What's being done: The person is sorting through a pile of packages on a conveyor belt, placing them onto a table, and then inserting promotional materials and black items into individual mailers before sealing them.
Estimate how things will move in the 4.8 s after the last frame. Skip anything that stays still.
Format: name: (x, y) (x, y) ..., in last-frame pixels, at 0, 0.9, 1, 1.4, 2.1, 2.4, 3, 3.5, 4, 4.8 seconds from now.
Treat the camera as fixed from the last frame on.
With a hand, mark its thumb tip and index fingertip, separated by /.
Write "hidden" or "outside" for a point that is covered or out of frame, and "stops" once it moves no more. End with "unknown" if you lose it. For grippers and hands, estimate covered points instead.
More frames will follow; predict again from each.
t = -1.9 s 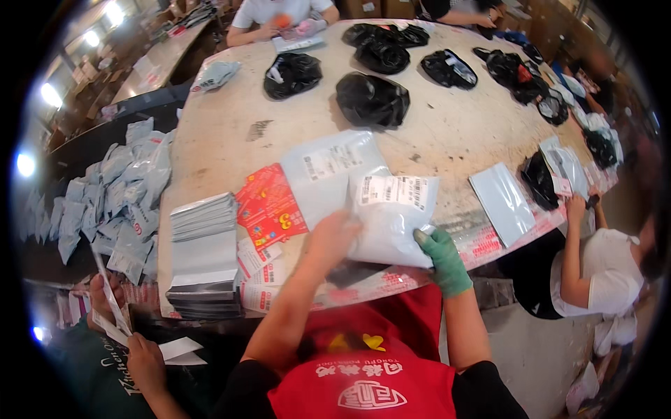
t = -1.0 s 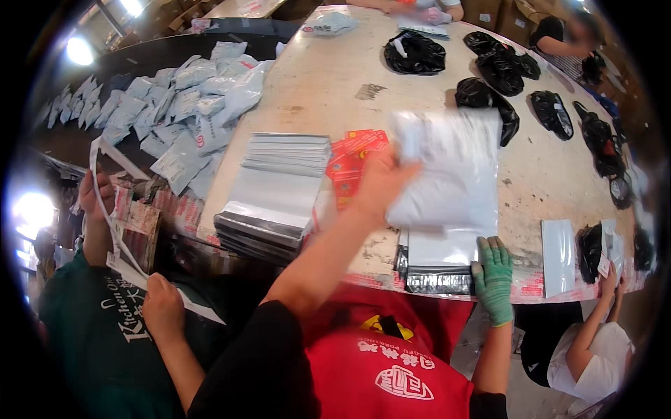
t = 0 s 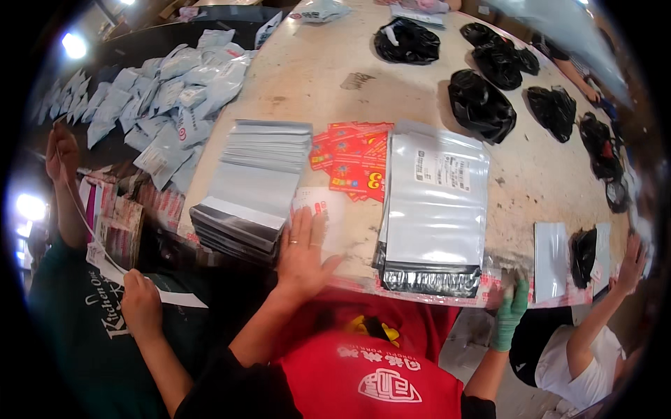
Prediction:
black elastic cap: (482, 105) (482, 105) (482, 105) (482, 105) (482, 105) (482, 105) (521, 165) (495, 240) (494, 235) (500, 237)
small white insert card: hidden hidden hidden hidden hidden hidden hidden (311, 224) (331, 249) (487, 220)
left hand: (341, 252)/(321, 212) (341, 219)/(332, 178) (338, 218)/(328, 177) (339, 222)/(327, 183) (339, 214)/(329, 179) (335, 221)/(325, 189) (330, 223)/(322, 187) (330, 262)/(320, 229) (325, 266)/(336, 260) (369, 164)/(369, 146)
right hand: (508, 286)/(517, 269) (417, 364)/(419, 363) (416, 361)/(417, 360) (427, 355)/(426, 355) (502, 352)/(502, 349) (502, 199)/(521, 175) (562, 149)/(554, 138) (497, 276)/(515, 255) (490, 270)/(508, 256) (491, 222)/(485, 214)

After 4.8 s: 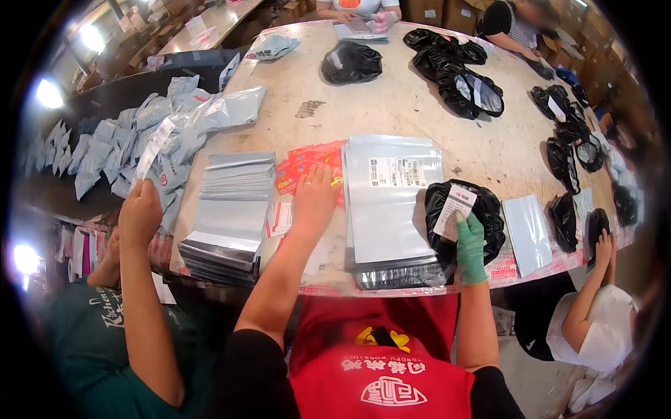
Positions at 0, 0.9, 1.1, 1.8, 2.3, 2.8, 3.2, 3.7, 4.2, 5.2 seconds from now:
small white insert card: (455, 212) (409, 252) (408, 236) (442, 237) (443, 227) hidden hidden hidden hidden hidden
red promotional flyer: (312, 168) (373, 260) (412, 256) (444, 250) (441, 243) (437, 242) (449, 260) (503, 241) (453, 216) hidden
long white shipping label strip: hidden (236, 205) (236, 205) (244, 198) (257, 206) (302, 210) (320, 193) (292, 196) (301, 203) (301, 203)
left hand: (334, 181)/(331, 166) (394, 244)/(406, 239) (405, 256)/(410, 250) (243, 207)/(234, 191) (241, 211)/(246, 194) (289, 202)/(287, 185) (402, 205)/(404, 178) (313, 210)/(300, 185) (449, 192)/(447, 185) (444, 242)/(443, 233)
right hand: (459, 212)/(453, 206) (414, 257)/(409, 247) (418, 263)/(417, 245) (447, 258)/(444, 251) (444, 253)/(442, 245) (440, 254)/(440, 248) (456, 272)/(457, 257) (502, 256)/(505, 246) (463, 232)/(458, 214) (456, 235)/(458, 219)

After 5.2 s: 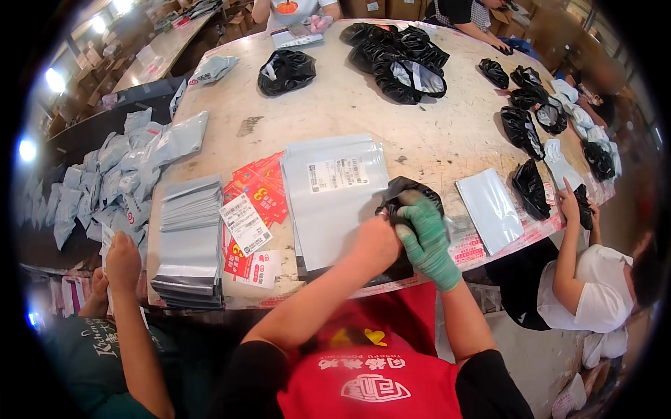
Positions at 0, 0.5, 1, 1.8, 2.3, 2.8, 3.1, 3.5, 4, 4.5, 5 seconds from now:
white poly mailer with shipping label: (338, 204) (338, 204) (343, 198) (350, 209) (358, 207) (376, 203) (413, 211) (404, 210) (403, 217) (402, 213) (403, 226)
black elastic cap: (407, 209) (402, 216) (356, 261) (359, 247) (405, 252) (387, 274) hidden hidden hidden hidden hidden
left hand: (397, 235)/(396, 226) (374, 264)/(371, 225) (345, 228)/(350, 218) (342, 252)/(327, 224) (386, 272)/(387, 267) (376, 278)/(385, 266) (380, 276)/(377, 276) (373, 269)/(368, 268) (357, 266)/(357, 264) (360, 279)/(361, 274) (363, 295)/(367, 293)
right hand: (403, 226)/(402, 211) (411, 225)/(414, 207) (370, 277)/(371, 247) (351, 255)/(364, 237) (409, 214)/(409, 209) (380, 254)/(385, 250) (393, 236)/(402, 212) (384, 223)/(389, 199) (427, 298)/(426, 280) (375, 281)/(381, 269) (448, 290)/(447, 292)

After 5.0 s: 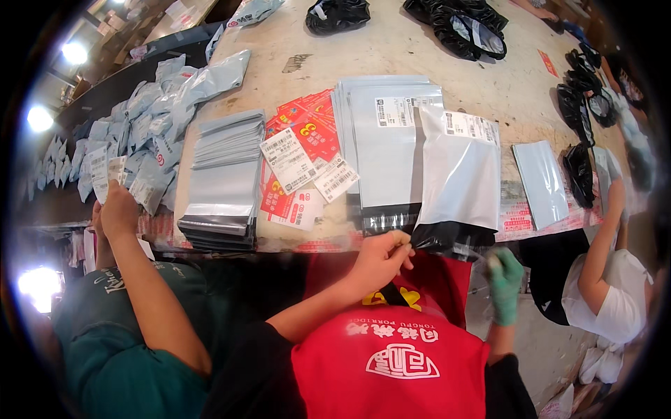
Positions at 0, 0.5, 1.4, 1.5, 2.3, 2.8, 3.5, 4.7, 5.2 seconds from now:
white poly mailer with shipping label: (458, 180) (452, 199) (471, 182) (472, 186) (453, 189) (465, 221) hidden hidden hidden
black elastic cap: (470, 34) (470, 34) (470, 34) (470, 34) (470, 34) (470, 34) (470, 34) (464, 149) (440, 157)
left hand: (408, 248)/(412, 246) (398, 220)/(424, 203) (450, 183)/(436, 166) (454, 191)/(447, 176) (437, 204)/(440, 200) (460, 250)/(461, 224) (415, 204)/(415, 168) (243, 194)/(226, 187) (323, 133)/(311, 117)
right hand: (491, 257)/(488, 260) (495, 240)/(491, 222) (509, 213)/(498, 189) (511, 223)/(500, 195) (529, 223)/(521, 205) (489, 234)/(492, 216) (464, 137)/(481, 113) (479, 176)/(488, 162) (448, 192)/(455, 178)

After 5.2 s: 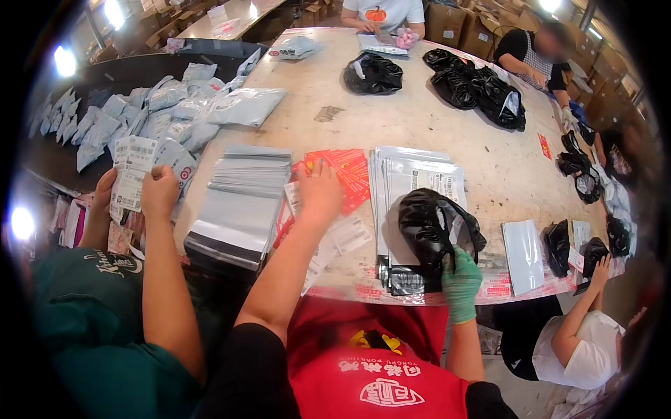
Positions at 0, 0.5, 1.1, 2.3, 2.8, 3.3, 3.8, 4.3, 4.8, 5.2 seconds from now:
long white shipping label strip: (295, 197) (295, 197) (295, 197) (314, 202) (335, 199) (385, 261) (385, 260) (395, 249) (385, 303) (382, 286)
white shipping label: (349, 234) (349, 234) (349, 234) (349, 234) (349, 234) (349, 234) (348, 223) (381, 273) (364, 284) (359, 278)
white shipping label: (316, 267) (316, 267) (316, 267) (316, 267) (316, 267) (316, 267) (316, 267) (316, 267) (313, 265) (385, 283)
red promotional flyer: (330, 168) (362, 177) (454, 302) (429, 298) (416, 295) (386, 309) (398, 306) (411, 263) (386, 343) (373, 345)
left hand: (340, 186)/(332, 169) (340, 171)/(353, 170) (332, 252)/(333, 243) (314, 228)/(304, 205) (318, 210)/(307, 191) (356, 272)/(358, 265) (338, 233)/(340, 220) (388, 280)/(372, 249) (296, 288)/(300, 279) (367, 321)/(372, 313)
right hand: (442, 259)/(450, 247) (452, 255)/(472, 230) (457, 301)/(454, 290) (431, 303)/(426, 298) (418, 299)/(422, 274) (384, 281)/(380, 273) (397, 273)/(389, 274) (386, 297)/(393, 274) (383, 300)/(378, 298) (385, 298)/(371, 292)

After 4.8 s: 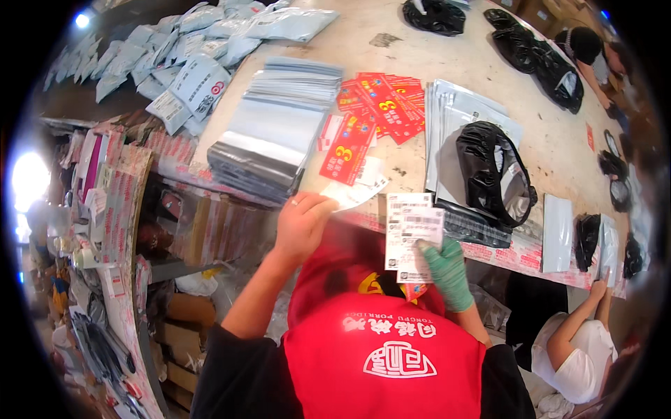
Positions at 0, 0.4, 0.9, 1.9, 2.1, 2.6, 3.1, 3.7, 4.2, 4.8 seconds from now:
long white shipping label strip: (421, 245) (422, 226) (356, 222) (174, 213) (174, 213) (174, 213) (174, 213) (174, 213) (174, 213) hidden
white shipping label: (353, 190) (436, 223) hidden hidden hidden hidden hidden hidden hidden hidden
red promotional flyer: (415, 290) (402, 290) (355, 278) (341, 155) (333, 159) (427, 233) (442, 247) (429, 224) (424, 225) (439, 233)
red promotional flyer: (347, 149) (347, 149) (347, 149) (347, 149) (347, 149) (347, 149) (353, 142) (352, 89) (363, 101) (363, 101)
small white insert card: hidden (367, 171) (367, 171) (367, 171) (367, 171) (367, 171) (367, 171) (367, 171) (353, 201) (430, 218)
left hand: (328, 215)/(334, 205) (400, 262)/(408, 255) (346, 242)/(347, 220) (182, 224)/(170, 230) (196, 229)/(181, 235) (304, 165)/(308, 148) (344, 158)/(342, 144) (366, 131)/(361, 99) (334, 225)/(345, 208) (417, 217)/(421, 192)
right hand: (420, 242)/(414, 239) (424, 240)/(409, 231) (342, 255)/(341, 238) (343, 149)/(341, 145) (336, 157)/(334, 150) (436, 228)/(434, 217) (450, 244)/(452, 225) (439, 217)/(454, 188) (435, 218)/(443, 193) (431, 238)/(428, 216)

